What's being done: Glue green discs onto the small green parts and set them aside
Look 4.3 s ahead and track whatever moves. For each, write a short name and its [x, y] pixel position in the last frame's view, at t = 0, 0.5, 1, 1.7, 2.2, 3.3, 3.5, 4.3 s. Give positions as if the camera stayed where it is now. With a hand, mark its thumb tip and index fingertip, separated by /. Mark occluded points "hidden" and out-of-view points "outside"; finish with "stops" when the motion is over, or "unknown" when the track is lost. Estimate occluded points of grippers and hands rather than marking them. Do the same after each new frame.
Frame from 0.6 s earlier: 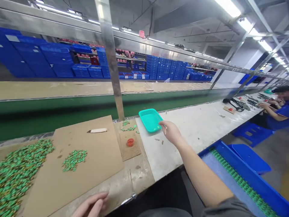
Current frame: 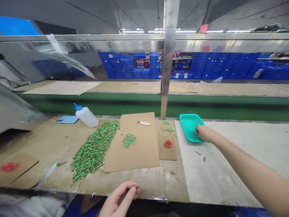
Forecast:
wooden glue applicator stick: [198, 134] [198, 160] [203, 162] [202, 160] [196, 166] [182, 130] [177, 132] [177, 133]
green disc: hidden hidden [191, 161] [191, 160] [186, 169] [171, 167] [170, 166] [168, 167]
right hand: [186, 126]/[189, 123] [193, 159]/[191, 164] [193, 163]/[192, 163] [194, 161]/[191, 159] [188, 165]/[188, 166] [174, 131]/[177, 137] [170, 134]/[175, 141] [169, 135]/[174, 142]

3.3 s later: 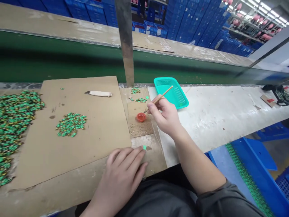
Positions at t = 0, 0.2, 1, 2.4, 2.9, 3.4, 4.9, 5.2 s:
wooden glue applicator stick: [159, 99] [151, 103] [150, 105] [159, 140] [160, 140] [152, 105] [163, 127] [161, 137]
right hand: [147, 102]/[151, 110] [140, 107]/[149, 116] [139, 109]/[147, 117] [146, 144]/[148, 150] [147, 143]/[149, 149] [142, 112]/[146, 118] [150, 129]/[152, 134] [148, 142]/[151, 150]

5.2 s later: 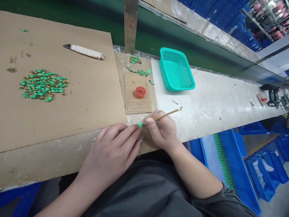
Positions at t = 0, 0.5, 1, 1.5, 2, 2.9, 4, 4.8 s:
wooden glue applicator stick: [163, 116] [158, 118] [159, 117] [165, 130] [161, 137] [165, 144] [162, 160] [166, 129]
small green and gold part: hidden hidden hidden hidden hidden hidden [130, 156] [141, 128]
left hand: [138, 139]/[142, 130] [138, 139]/[143, 130] [138, 140]/[141, 130] [139, 140]/[143, 129] [139, 139]/[142, 133] outside [129, 162]/[118, 158] [141, 128]/[135, 129]
right hand: [146, 120]/[149, 128] [144, 120]/[146, 129] [144, 120]/[148, 129] [153, 123]/[149, 125] [151, 131]/[144, 133] [152, 137]/[149, 138] [127, 162]/[130, 173] [165, 123]/[157, 117]

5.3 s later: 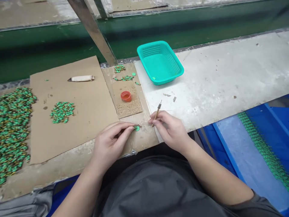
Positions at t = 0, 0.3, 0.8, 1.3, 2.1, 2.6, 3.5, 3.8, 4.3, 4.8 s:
wooden glue applicator stick: [157, 113] [158, 114] [156, 116] [157, 112] [146, 113] [141, 110] [149, 115] [147, 115] [143, 118] [171, 122]
green disc: [137, 128] [137, 128] [137, 128] [137, 128] [137, 128] [137, 128] [137, 128] [138, 130] [139, 133] [140, 136]
small green and gold part: [137, 126] [137, 126] [138, 127] [139, 127] [139, 127] [139, 128] [139, 129] [138, 131] [137, 133] [135, 136]
left hand: [131, 127]/[135, 128] [132, 128]/[136, 129] [135, 129]/[138, 129] [136, 129]/[140, 128] [136, 128]/[138, 127] [136, 128]/[137, 127] [137, 129]/[138, 129] [137, 130]/[138, 129] [137, 130]/[138, 131] [128, 135]/[132, 134]
right hand: [153, 121]/[151, 123] [153, 121]/[151, 124] [153, 124]/[150, 126] [148, 125]/[149, 128] [137, 125]/[138, 127] [135, 123]/[135, 124] [139, 128]/[141, 132] [138, 128]/[137, 129] [137, 128]/[138, 129] [156, 132]/[157, 132]

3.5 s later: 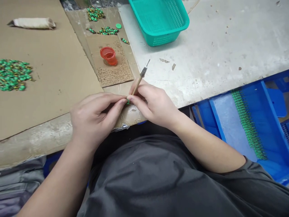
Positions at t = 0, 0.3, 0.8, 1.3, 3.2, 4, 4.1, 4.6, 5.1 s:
wooden glue applicator stick: [139, 80] [137, 81] [131, 84] [168, 86] [156, 103] [159, 86] [160, 88] [161, 86] [162, 88]
green disc: [128, 102] [128, 104] [129, 106] [129, 108] [136, 125] [133, 132] [132, 133] [129, 138] [130, 148]
small green and gold part: [127, 101] [126, 101] [124, 103] [120, 104] [126, 119] [116, 133] [114, 135] [102, 151] [104, 168]
left hand: [124, 100]/[127, 101] [125, 100]/[127, 101] [125, 100]/[126, 102] [109, 102]/[117, 102] [114, 113]/[124, 117] unknown
right hand: [126, 96]/[130, 103] [125, 96]/[124, 99] [124, 95]/[125, 100] [148, 96]/[150, 100] [132, 127]/[130, 127] [146, 92]/[145, 99] [147, 92]/[146, 99] [149, 94]/[148, 98] [150, 95]/[148, 99]

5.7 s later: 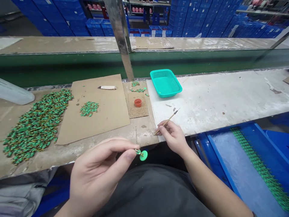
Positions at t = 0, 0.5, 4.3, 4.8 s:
green disc: [144, 156] [148, 168] hidden hidden
small green and gold part: [138, 152] [141, 168] hidden hidden
large blue lined crate: [244, 169] [244, 169] hidden [224, 144]
left hand: [131, 149]/[135, 150] [131, 164]/[141, 164] unknown

